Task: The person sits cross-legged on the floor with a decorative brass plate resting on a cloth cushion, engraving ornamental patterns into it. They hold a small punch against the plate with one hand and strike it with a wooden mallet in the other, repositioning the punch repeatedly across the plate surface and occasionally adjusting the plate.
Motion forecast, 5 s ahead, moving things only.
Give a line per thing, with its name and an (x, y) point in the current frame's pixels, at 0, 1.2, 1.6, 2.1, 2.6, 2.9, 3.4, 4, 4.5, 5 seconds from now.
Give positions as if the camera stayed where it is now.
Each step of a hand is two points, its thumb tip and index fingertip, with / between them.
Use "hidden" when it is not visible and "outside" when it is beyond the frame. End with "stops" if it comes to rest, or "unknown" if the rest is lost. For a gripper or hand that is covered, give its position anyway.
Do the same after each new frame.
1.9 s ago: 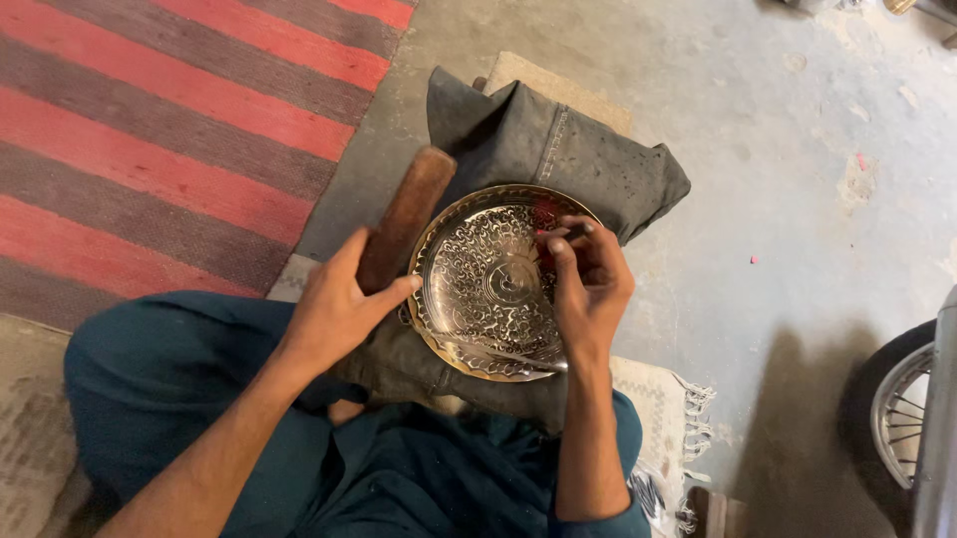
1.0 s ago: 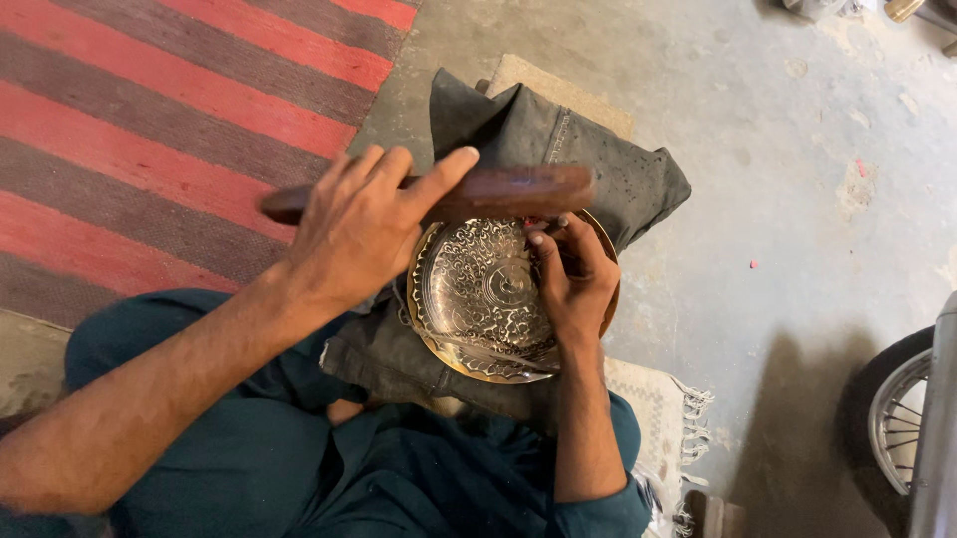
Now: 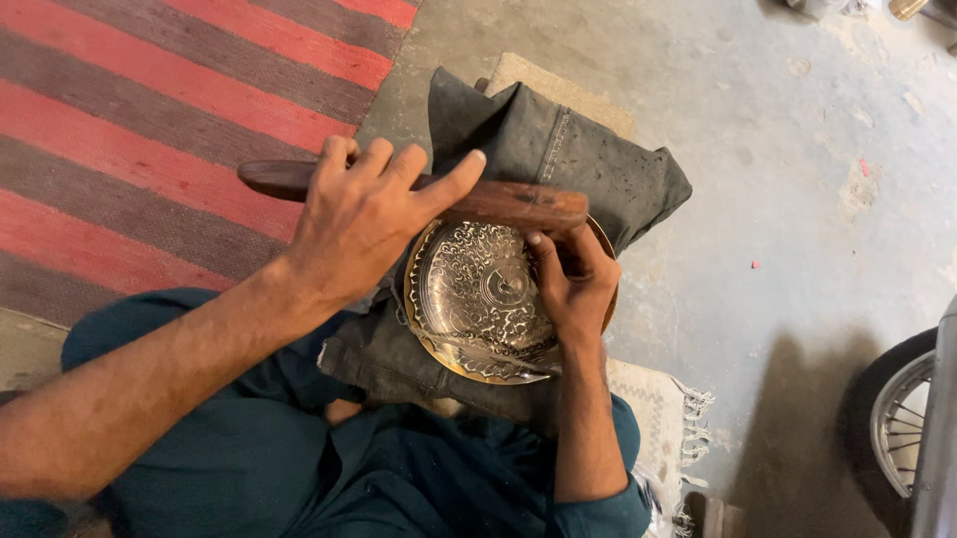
wooden mallet: (416, 194) (413, 178) (448, 175) (391, 173) (360, 327) (367, 335) (410, 239) (406, 257) (407, 272) (416, 254)
small metal punch: hidden hidden (557, 221) (559, 219) (538, 266) (523, 256) (653, 279) (527, 262) stops
left hand: (435, 204)/(474, 156) (416, 165)/(476, 135) (430, 198)/(470, 129) (394, 170)/(448, 132) (353, 380)/(351, 316) (362, 387)/(352, 323) (416, 277)/(393, 236) (396, 305)/(386, 233) (376, 308)/(405, 235) (395, 270)/(442, 208)
right hand: (536, 236)/(547, 217) (538, 234)/(545, 211) (547, 230)/(554, 208) (547, 226)/(555, 202) (529, 277)/(539, 252) (515, 270)/(517, 244) (640, 278)/(658, 258) (517, 271)/(520, 249) stops

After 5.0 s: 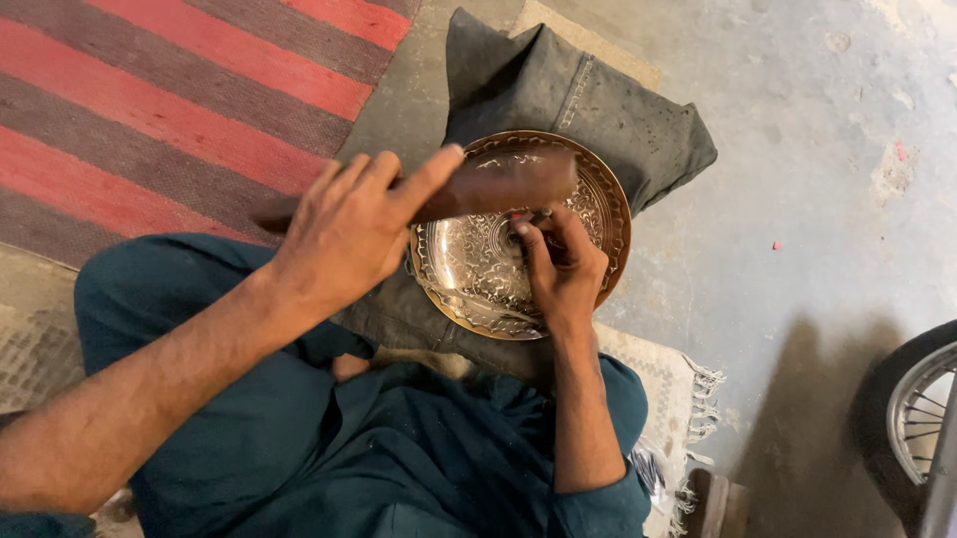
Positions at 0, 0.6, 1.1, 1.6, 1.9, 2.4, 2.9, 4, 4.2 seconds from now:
wooden mallet: (426, 194) (399, 197) (414, 187) (428, 177) (395, 180) (436, 169) (438, 165) (457, 123) (397, 203)
small metal punch: (537, 220) hidden hidden (528, 216) (529, 215) (530, 214) (536, 211) (609, 237) (595, 234)
left hand: (405, 213)/(454, 145) (401, 191)/(455, 149) (401, 189)/(455, 146) (402, 196)/(446, 137) (398, 183)/(451, 143) (407, 183)/(452, 138) (412, 197)/(453, 121) (454, 172)/(435, 111) (422, 230)/(384, 171)
right hand: (524, 226)/(538, 200) (519, 224)/(531, 219) (520, 225)/(529, 206) (520, 225)/(531, 203) (519, 225)/(526, 209) (521, 224)/(524, 213) (527, 220)/(531, 199) (596, 237)/(613, 218) (581, 237)/(599, 215)

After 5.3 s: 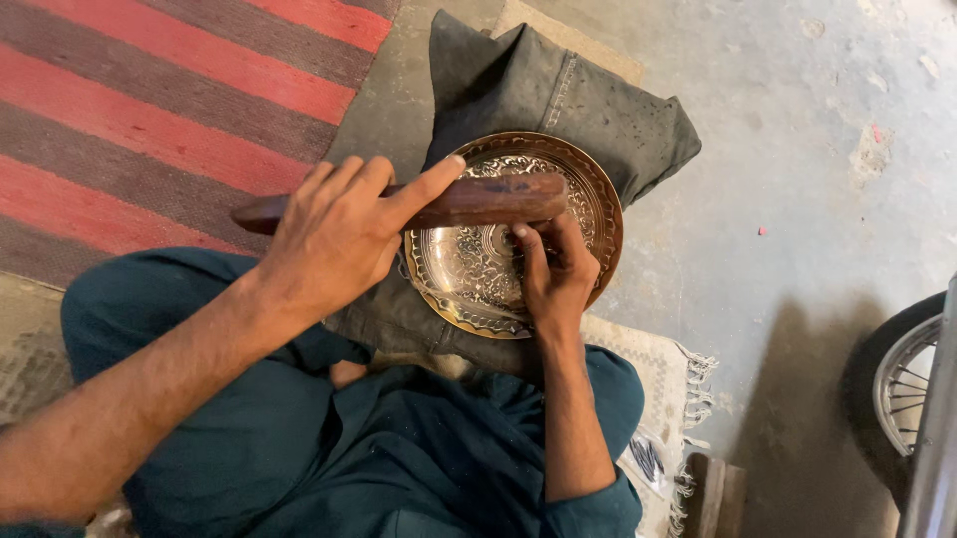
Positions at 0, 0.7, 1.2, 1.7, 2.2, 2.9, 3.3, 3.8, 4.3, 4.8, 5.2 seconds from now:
wooden mallet: (404, 205) (415, 187) (391, 184) (394, 172) (424, 169) (431, 160) (389, 158) (459, 111) (400, 218) (414, 163) (402, 186)
small metal punch: hidden hidden hidden hidden (529, 219) (534, 215) (528, 218) (610, 229) (580, 227) (565, 220) (532, 220)
left hand: (396, 216)/(457, 158) (404, 179)/(467, 148) (407, 183)/(459, 141) (403, 182)/(452, 137) (413, 186)/(452, 131) (416, 194)/(453, 115) (393, 155)/(453, 122) (455, 160)/(436, 94) (415, 255)/(381, 209) (426, 206)/(397, 157) (405, 239)/(385, 175)
right hand: (521, 228)/(532, 207) (520, 226)/(529, 209) (519, 226)/(530, 210) (518, 225)/(527, 205) (520, 226)/(525, 207) (523, 221)/(533, 199) (523, 220)/(527, 206) (598, 229)/(612, 216) (569, 228)/(581, 209) (552, 225)/(562, 207) (524, 228)/(527, 204)

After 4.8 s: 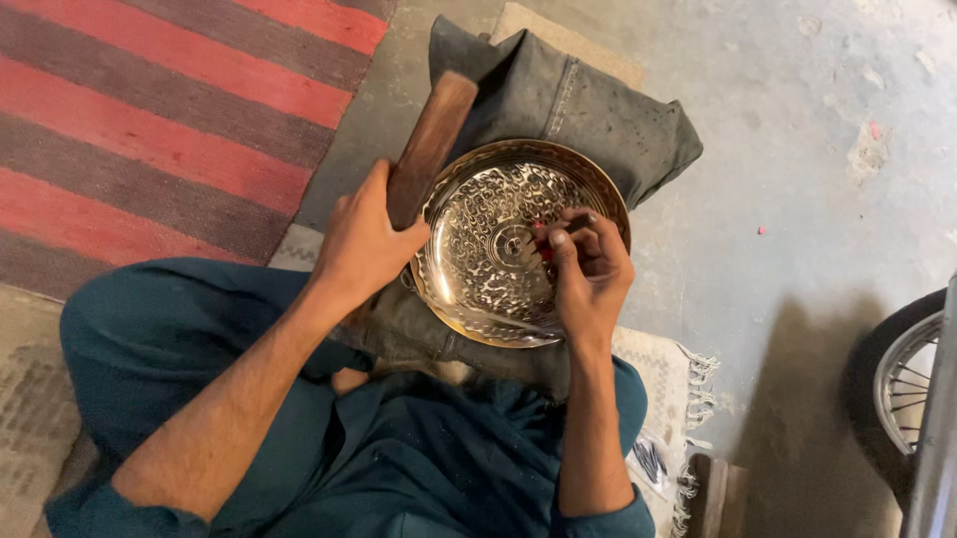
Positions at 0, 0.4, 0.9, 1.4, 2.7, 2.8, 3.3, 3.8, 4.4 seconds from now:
wooden mallet: (416, 172) (405, 197) (420, 226) (399, 222) (401, 204) (406, 209) (394, 202) (431, 188) (404, 197)
small metal punch: (570, 227) (536, 227) (533, 223) hidden hidden hidden hidden (530, 224) hidden
left hand: (429, 215)/(398, 166) (410, 251)/(387, 185) (386, 269)/(420, 178) (401, 235)/(444, 166) (389, 206)/(443, 160) (394, 216)/(437, 158) (391, 205)/(445, 159) (400, 207)/(444, 154) (401, 207)/(445, 145)
right hand: (557, 232)/(566, 213) (528, 235)/(531, 210) (522, 232)/(532, 206) (523, 233)/(534, 211) (520, 234)/(527, 215) (521, 234)/(528, 213) (521, 233)/(523, 214) (521, 233)/(523, 220) (525, 231)/(527, 211)

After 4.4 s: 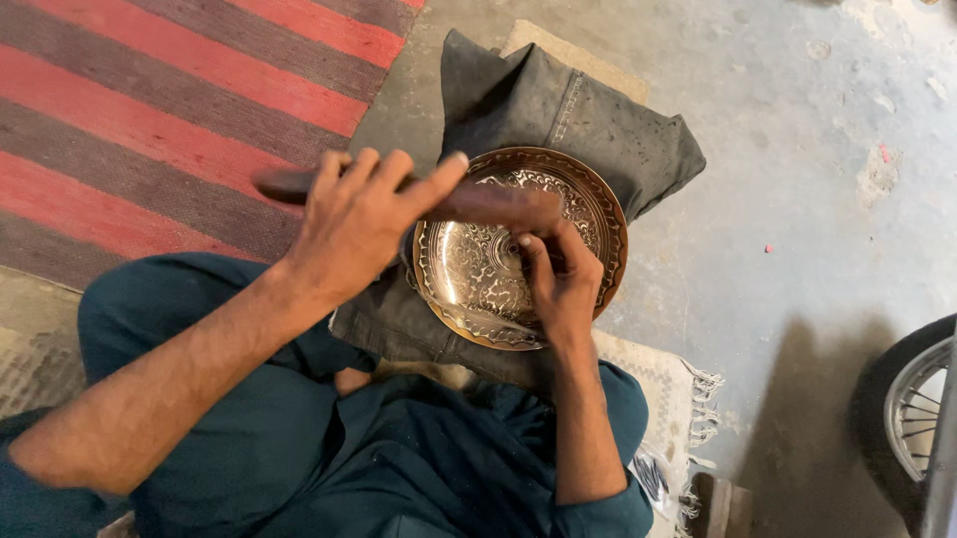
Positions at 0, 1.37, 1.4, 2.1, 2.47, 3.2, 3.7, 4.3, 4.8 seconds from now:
wooden mallet: (411, 199) (410, 203) (407, 211) (430, 221) (432, 212) (402, 208) (436, 197) (431, 192) (406, 198)
small metal punch: hidden (596, 246) (589, 242) (540, 230) stops
left hand: (408, 209)/(452, 149) (425, 247)/(392, 190) (423, 258)/(389, 202) (400, 277)/(430, 182) (402, 244)/(443, 168) (403, 207)/(461, 165) (414, 210)/(458, 160) (411, 193)/(454, 156) (406, 193)/(455, 154)
right hand: (528, 236)/(530, 217) (583, 246)/(594, 235) (578, 245)/(589, 233) (528, 238)/(536, 219) (526, 238)/(534, 219) stops

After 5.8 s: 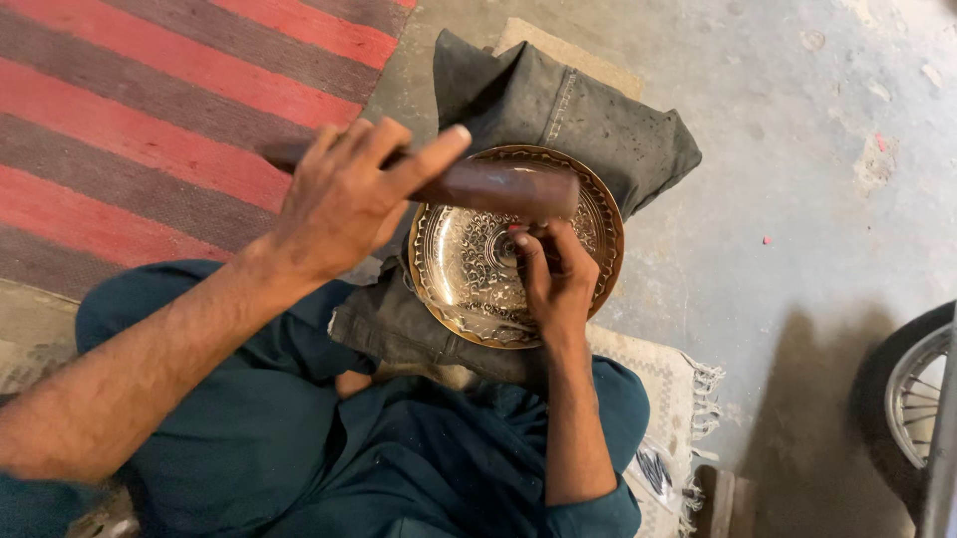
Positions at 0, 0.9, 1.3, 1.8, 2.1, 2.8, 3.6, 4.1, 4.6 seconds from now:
wooden mallet: (426, 178) (290, 492) stops
small metal punch: (535, 230) (621, 301) (632, 294) (370, 344) hidden hidden hidden hidden hidden
engraved brass plate: (514, 247) (518, 247) (528, 239) outside outside outside outside outside hidden
engraved brass plate: hidden hidden hidden hidden hidden (706, 494) (674, 358) (672, 373) (681, 403)
left hand: (411, 180)/(461, 142) (299, 463)/(322, 428) (435, 198)/(439, 193) outside outside (319, 466)/(308, 444) outside outside outside
right hand: (522, 235)/(524, 219) (626, 299)/(604, 302) (628, 265)/(609, 275) (335, 340)/(343, 345) (346, 371)/(346, 407) outside (676, 356)/(673, 363) (702, 349)/(692, 352) (679, 384)/(626, 368)

